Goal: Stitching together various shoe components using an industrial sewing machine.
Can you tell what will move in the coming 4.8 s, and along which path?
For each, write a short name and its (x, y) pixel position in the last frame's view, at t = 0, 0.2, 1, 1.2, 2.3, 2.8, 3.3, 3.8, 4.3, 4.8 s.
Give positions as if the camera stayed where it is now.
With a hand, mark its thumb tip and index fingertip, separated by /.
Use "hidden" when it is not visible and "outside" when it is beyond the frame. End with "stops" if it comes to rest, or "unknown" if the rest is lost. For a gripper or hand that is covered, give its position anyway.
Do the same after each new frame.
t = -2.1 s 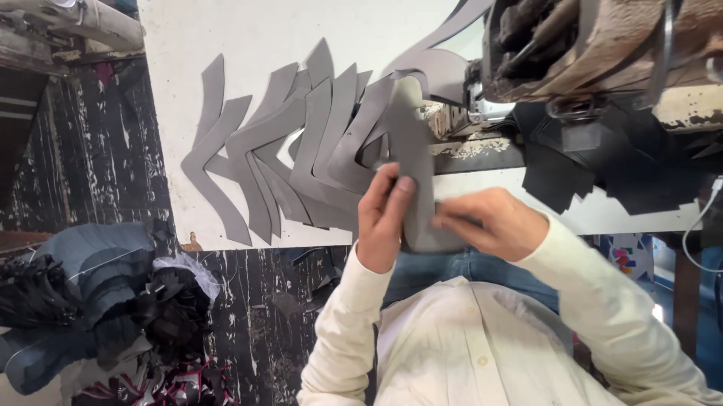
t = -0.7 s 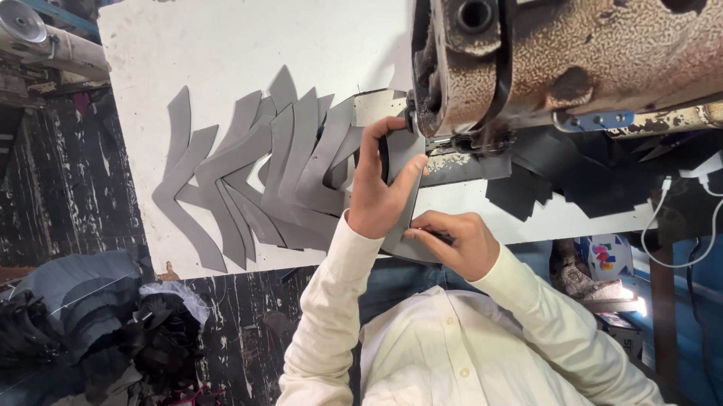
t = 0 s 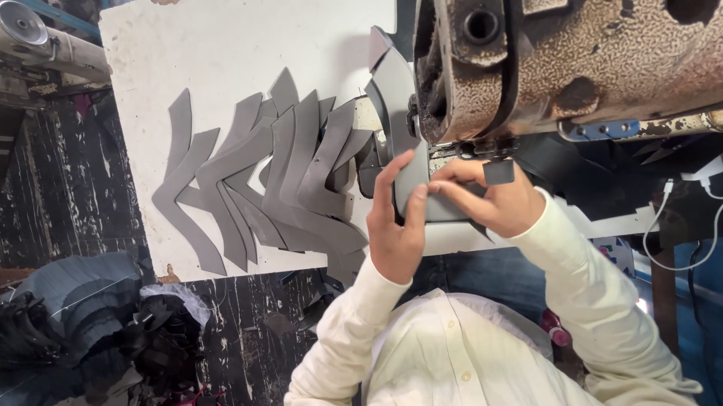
grey V-shaped shoe piece: (411, 175) (411, 165) (418, 157) (410, 151) (389, 81) (389, 94) stops
grey V-shaped shoe piece: (307, 192) (307, 192) (307, 192) (307, 192) (307, 192) (305, 191) (346, 219) (370, 219) (403, 233) (404, 217)
black shoe lining piece: (382, 124) (379, 126) (403, 154) (393, 165) hidden hidden hidden hidden hidden hidden
black shoe lining piece: hidden hidden hidden hidden hidden (557, 155) (415, 202) (405, 241) (388, 191) (381, 178)
left hand: (423, 188)/(407, 157) (422, 185)/(406, 158) (410, 151)/(402, 119) (412, 159)/(402, 120) (399, 112)/(396, 89) (318, 197)/(290, 194) (335, 238)/(337, 227) (361, 225)/(369, 215) (394, 199)/(405, 169) (403, 169)/(403, 146)
right hand: (441, 190)/(436, 181) (446, 167)/(460, 156) (435, 187)/(430, 184) (435, 182)/(429, 178) (495, 145)/(489, 140) (544, 146)/(570, 131) (441, 215)/(435, 208) (394, 244)/(386, 236) (424, 273)/(416, 269) (407, 257)/(407, 256)

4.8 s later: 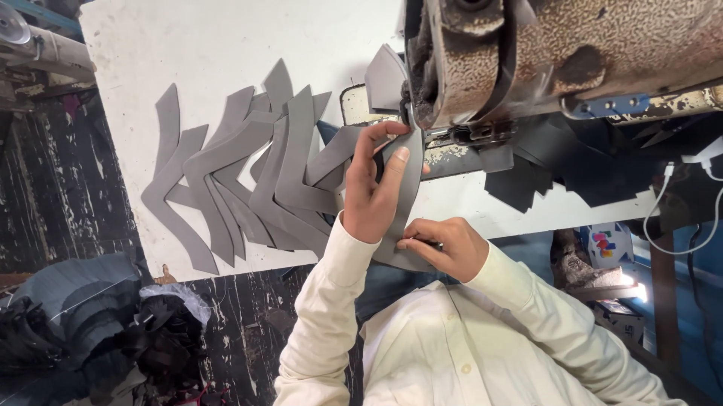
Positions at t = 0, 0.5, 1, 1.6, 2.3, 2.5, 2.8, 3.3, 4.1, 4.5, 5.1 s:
grey V-shaped shoe piece: (404, 203) (409, 191) (418, 168) (413, 134) (416, 140) (411, 140) (404, 140) (394, 80) (381, 72) stops
grey V-shaped shoe piece: (290, 189) (290, 189) (290, 189) (290, 189) (290, 189) (290, 189) (290, 189) (290, 189) (290, 189) (283, 175) (331, 210)
black shoe lining piece: (381, 164) (386, 147) (385, 120) (438, 167) (392, 154) hidden hidden hidden hidden hidden hidden
black shoe lining piece: hidden hidden hidden hidden hidden hidden hidden hidden (573, 137) (496, 174) (402, 177)
left hand: (403, 153)/(403, 129) (423, 144)/(406, 121) (425, 189)/(409, 155) (419, 139)/(405, 115) (415, 144)/(401, 108) (407, 149)/(399, 112) (405, 159)/(399, 123) (403, 109)/(401, 90) (357, 136)/(345, 111) (293, 183)/(270, 172) (321, 214)/(322, 204)
right hand: (407, 244)/(407, 244) (420, 226)/(419, 223) (443, 186)/(438, 179) (476, 151)/(460, 132) (434, 164)/(427, 160) (430, 160)/(424, 158) (424, 159)/(424, 158) (435, 141)/(430, 137) (556, 122)/(578, 115) (517, 165)/(512, 156) (428, 194)/(421, 188)

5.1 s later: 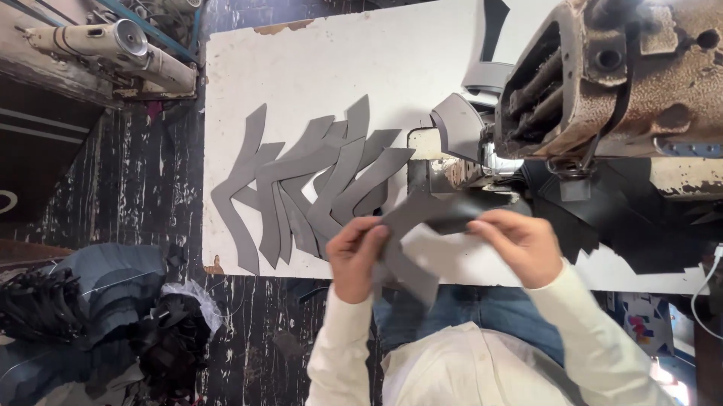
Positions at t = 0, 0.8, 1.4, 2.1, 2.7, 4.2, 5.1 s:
grey V-shaped shoe piece: (398, 226) (464, 249) (467, 230) (470, 222) (480, 190) (466, 183) (471, 197)
black shoe lining piece: (458, 212) (446, 218) (449, 188) (452, 179) (457, 209) (448, 193) hidden
left hand: (382, 229)/(384, 221) (473, 205)/(484, 180) (477, 179)/(476, 165) (485, 177)/(476, 152) (485, 211)/(473, 184) (470, 190)/(471, 159) (469, 175)/(471, 144)
right hand: (480, 231)/(473, 225) (470, 289)/(462, 281) (459, 272)/(453, 271) (483, 247)/(476, 244) (507, 202)/(510, 194) (489, 202)/(480, 201) outside

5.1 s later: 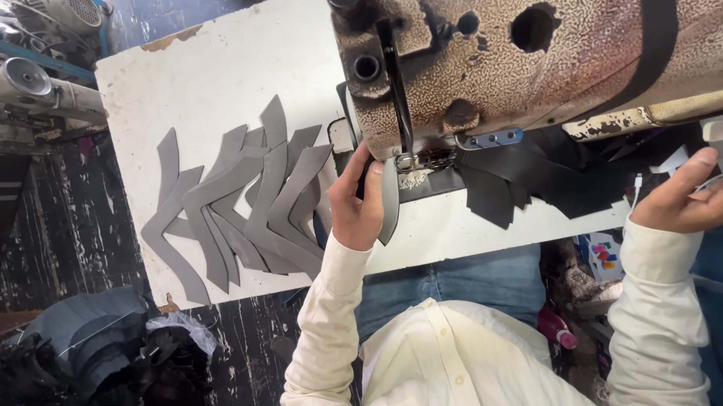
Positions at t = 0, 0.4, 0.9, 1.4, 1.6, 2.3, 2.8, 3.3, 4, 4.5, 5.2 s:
grey V-shaped shoe piece: (387, 186) (389, 186) (388, 185) (374, 171) (371, 159) (356, 114) stops
grey V-shaped shoe piece: (260, 214) (260, 214) (260, 214) (260, 214) (260, 214) (260, 214) (251, 224) (242, 255) (362, 269) (384, 232) (377, 222)
black shoe lining piece: hidden hidden hidden hidden hidden (530, 162) (510, 166) (405, 202) (357, 271) (367, 201) (356, 181)
left hand: (376, 166)/(370, 134) (378, 178)/(368, 142) (379, 172)/(374, 139) (372, 184)/(369, 156) (374, 166)/(371, 144) (337, 180)/(325, 155) (261, 231)/(247, 233) (242, 264)/(227, 248) (331, 215)/(355, 190) (377, 193)/(380, 174) (380, 176)/(370, 153)
right hand: (701, 163)/(693, 155) (722, 161)/(716, 142) (410, 175)/(403, 172) (395, 172)/(398, 175) (401, 170)/(401, 168) (501, 157)/(525, 149) (517, 163)/(523, 155) (425, 212)/(421, 202) (403, 284)/(396, 281) (389, 267)/(385, 265) (391, 251)/(386, 248)

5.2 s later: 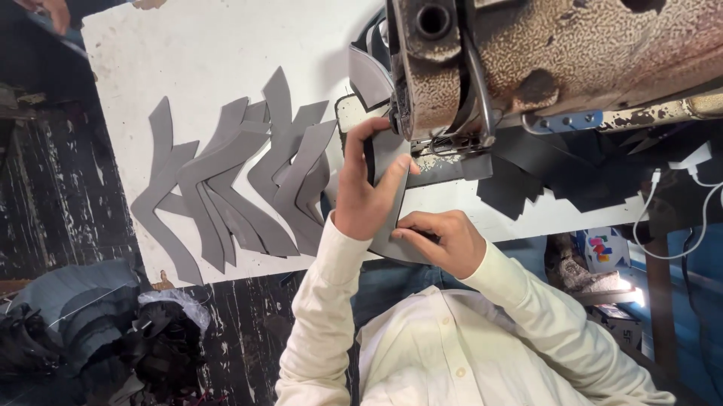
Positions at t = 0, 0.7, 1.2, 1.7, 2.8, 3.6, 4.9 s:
grey V-shaped shoe piece: (392, 203) (399, 182) (393, 155) (402, 165) (370, 96) (359, 86) (359, 86)
grey V-shaped shoe piece: (286, 200) (286, 200) (286, 200) (286, 200) (286, 200) (274, 205) (372, 256)
black shoe lining piece: (371, 158) (378, 154) (419, 182) (378, 159) hidden hidden hidden
black shoe lining piece: hidden hidden hidden hidden hidden (551, 151) (361, 192)
left hand: (398, 153)/(389, 126) (409, 187)/(393, 152) (403, 162)/(386, 136) (390, 146)/(385, 114) (392, 135)/(389, 113) (281, 220)/(250, 199) (347, 225)/(372, 210)
right hand: (403, 234)/(398, 231) (430, 192)/(423, 185) (447, 155)/(449, 141) (418, 186)/(414, 180) (414, 156)/(410, 150) (540, 146)/(553, 154) (411, 275)/(407, 271)

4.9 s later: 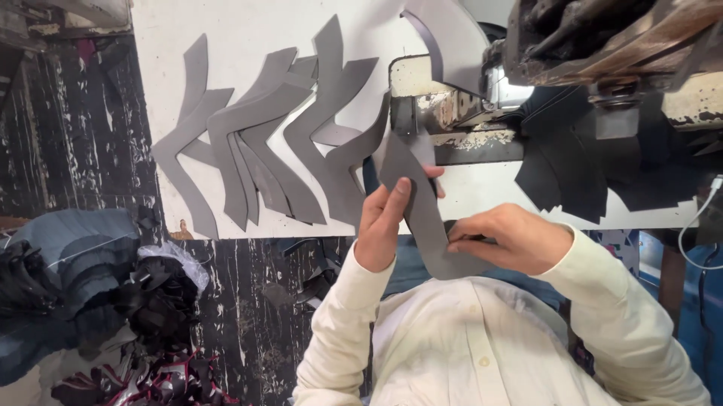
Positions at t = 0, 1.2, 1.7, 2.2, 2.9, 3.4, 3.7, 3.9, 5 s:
grey V-shaped shoe piece: (425, 220) (460, 168) (476, 159) (492, 113) (502, 109) (497, 56) (517, 55) (502, 60) (526, 111)
black shoe lining piece: (420, 152) (434, 106) (440, 114) (448, 149) (452, 86) (494, 125) (491, 124) (495, 126) hidden
left hand: (405, 183)/(430, 172) (467, 105)/(464, 84) (477, 115)/(470, 78) (482, 152)/(467, 118) (466, 86)/(470, 51) (470, 68)/(481, 37) (486, 43)/(509, 20) (473, 56)/(489, 23) (467, 104)/(468, 67)
right hand: (457, 247)/(452, 242) (448, 210)/(447, 207) (472, 191)/(470, 188) (506, 143)/(511, 130) (506, 138)/(510, 121) (677, 161)/(681, 139) outside (717, 183)/(714, 168) unknown

